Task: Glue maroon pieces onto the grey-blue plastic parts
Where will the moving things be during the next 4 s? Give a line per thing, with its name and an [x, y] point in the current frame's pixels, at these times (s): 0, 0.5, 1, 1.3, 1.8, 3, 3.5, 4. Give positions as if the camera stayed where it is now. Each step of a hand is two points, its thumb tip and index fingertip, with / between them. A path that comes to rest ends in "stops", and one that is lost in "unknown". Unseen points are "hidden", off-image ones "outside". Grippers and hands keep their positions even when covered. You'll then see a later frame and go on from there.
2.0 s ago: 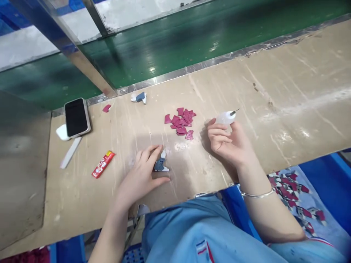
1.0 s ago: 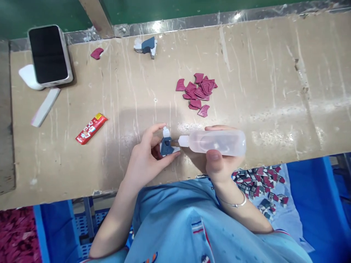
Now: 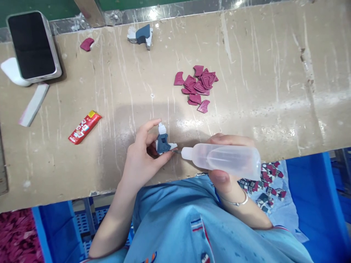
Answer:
clear glue bottle with needle tip: [224, 159] [216, 144] [254, 114] [287, 93] [283, 93] stops
maroon plastic piece: [203, 107] [203, 107] [203, 107] [203, 107] [204, 109] [156, 143] stops
left hand: [172, 149]/[161, 122] [173, 148]/[160, 122] [171, 148]/[161, 123] [171, 146]/[154, 123] [170, 147]/[157, 122] [167, 148]/[152, 124] [163, 146]/[151, 122] [159, 143]/[152, 118]
right hand: [209, 173]/[205, 142] [204, 158]/[205, 131] [255, 105]/[235, 109] [280, 98]/[254, 96] [202, 116]/[198, 117] [167, 156]/[170, 152] [163, 152]/[182, 147] [166, 151]/[183, 147]

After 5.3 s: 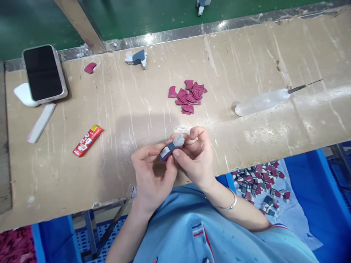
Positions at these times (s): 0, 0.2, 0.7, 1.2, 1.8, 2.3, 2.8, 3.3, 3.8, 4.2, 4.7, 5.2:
clear glue bottle with needle tip: [262, 102] [262, 102] [262, 102] [262, 102] [262, 102] [262, 102] [262, 102] [262, 102] [262, 102] [262, 102] [262, 102] [231, 124]
grey-blue plastic part: [171, 148] [168, 148] [168, 147] [168, 145] [167, 144] [167, 149] [213, 140] [275, 130] [275, 133] stops
maroon plastic piece: [168, 156] [167, 155] [170, 152] [168, 152] [166, 147] [166, 152] [212, 141] [277, 131] [280, 134] stops
grey-blue plastic part: hidden hidden hidden outside outside outside outside outside outside outside [170, 153] [164, 153]
left hand: [173, 156]/[157, 153] [170, 156]/[155, 157] [168, 155]/[153, 154] [169, 154]/[152, 150] [169, 150]/[151, 148] [174, 152]/[155, 148] [240, 142]/[203, 132] [211, 18]/[196, 22] [256, 13]/outside [224, 7]/outside [168, 163]/[163, 155] [168, 156]/[159, 137]
right hand: [168, 150]/[189, 142] [170, 151]/[187, 142] [171, 150]/[188, 140] [172, 147]/[188, 139] [166, 154]/[166, 137] [172, 167]/[164, 149] [215, 164]/[210, 149] [286, 133]/[278, 129] [258, 131]/[240, 133] [272, 126]/[244, 133] [290, 95]/[240, 96] [258, 110]/[221, 122]

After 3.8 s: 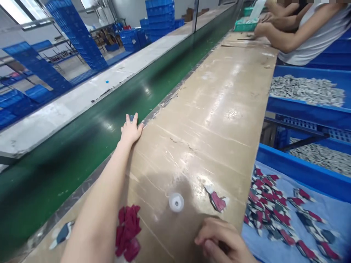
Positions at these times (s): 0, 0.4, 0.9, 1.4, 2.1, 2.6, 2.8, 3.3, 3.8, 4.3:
clear glue bottle with needle tip: [176, 202] [176, 202] [176, 202] outside outside outside outside outside outside [169, 241]
grey-blue plastic part: [132, 118] [114, 146] outside outside outside outside outside outside outside outside
left hand: [143, 124]/[137, 117] [118, 146]/[117, 139] outside outside outside outside outside outside outside outside
right hand: [198, 240]/[191, 247] [201, 231]/[194, 242] [187, 194]/[163, 209] outside outside outside outside outside outside [164, 236]/[162, 232]

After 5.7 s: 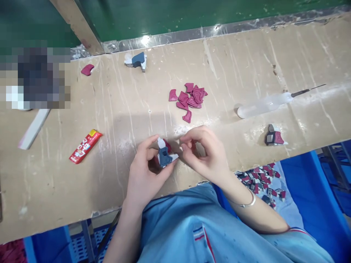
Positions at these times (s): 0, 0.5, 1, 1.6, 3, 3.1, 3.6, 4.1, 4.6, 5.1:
grey-blue plastic part: [165, 156] [140, 155] [146, 155] [156, 158] [152, 159] [153, 159] [154, 159] [153, 158] [167, 158] [171, 160]
maroon plastic piece: [167, 145] [173, 145] [173, 154] [157, 162] [149, 162] [149, 162] [150, 162] [150, 162] [164, 163] [170, 168]
left hand: [171, 160]/[159, 138] [154, 154]/[126, 138] [159, 156]/[135, 138] [162, 165]/[150, 140] [159, 167]/[144, 143] [160, 166]/[144, 144] [160, 168]/[147, 142] [161, 169]/[148, 143] [166, 166]/[170, 143] [171, 165]/[167, 161]
right hand: [183, 143]/[176, 144] [170, 146]/[169, 148] [172, 159]/[168, 152] [166, 176]/[152, 178] [164, 169]/[176, 174] [164, 170]/[174, 175] [163, 172]/[174, 172] [163, 171]/[172, 178] [166, 168]/[179, 142] [174, 167]/[190, 150]

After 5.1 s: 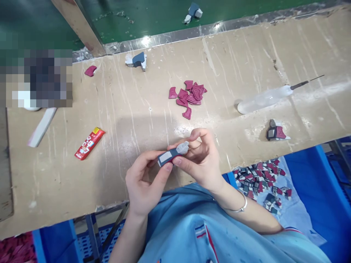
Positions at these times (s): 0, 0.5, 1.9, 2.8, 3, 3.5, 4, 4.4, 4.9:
clear glue bottle with needle tip: [265, 99] [265, 99] [265, 99] [265, 99] [265, 99] [265, 99] [265, 99] [265, 99] [250, 103]
grey-blue plastic part: [172, 154] [174, 164] [279, 121] hidden hidden hidden hidden hidden hidden
grey-blue plastic part: hidden hidden hidden hidden hidden hidden [234, 156] [180, 157] [166, 152]
left hand: [171, 159]/[167, 155] [179, 172]/[171, 166] [143, 65]/[138, 55] [142, 71]/[132, 60] [131, 81]/[120, 55] [123, 111]/[129, 87] [199, 177]/[214, 146] [179, 166]/[177, 144] [173, 156]/[162, 132]
right hand: [174, 160]/[190, 144] [169, 162]/[174, 143] [275, 122]/[270, 119] [300, 41]/[296, 37] [269, 10]/outside outside [241, 146]/[280, 110] [175, 164]/[181, 137] [262, 94]/[240, 109]

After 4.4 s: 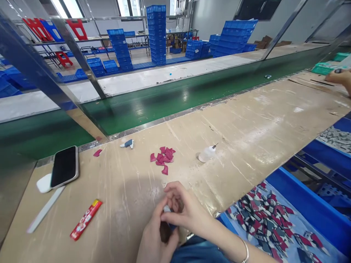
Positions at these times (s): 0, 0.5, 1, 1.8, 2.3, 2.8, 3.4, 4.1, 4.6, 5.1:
clear glue bottle with needle tip: [207, 153] [202, 158] [186, 194] [187, 203] [188, 204] [193, 205] [184, 198] [210, 153] [201, 158] [201, 158]
grey-blue plastic part: [168, 214] [155, 211] [160, 211] stops
maroon plastic piece: [165, 170] [165, 170] [165, 170] [165, 170] [165, 170] [165, 170] [165, 170] [165, 170] [166, 173] [151, 210]
left hand: [170, 225]/[164, 199] [160, 213]/[150, 190] [163, 215]/[152, 187] [161, 218]/[151, 187] [162, 217]/[151, 187] [162, 215]/[151, 188] [163, 215]/[152, 187] [162, 215]/[152, 189] [163, 215]/[153, 188] [162, 218]/[154, 187]
right hand: [156, 220]/[161, 193] [198, 156]/[195, 164] [180, 202]/[177, 189] [182, 215]/[177, 198] [184, 217]/[177, 199] [189, 219]/[183, 198] [182, 209]/[178, 191] [202, 159]/[204, 153] [168, 173]/[164, 172] [164, 219]/[148, 220]

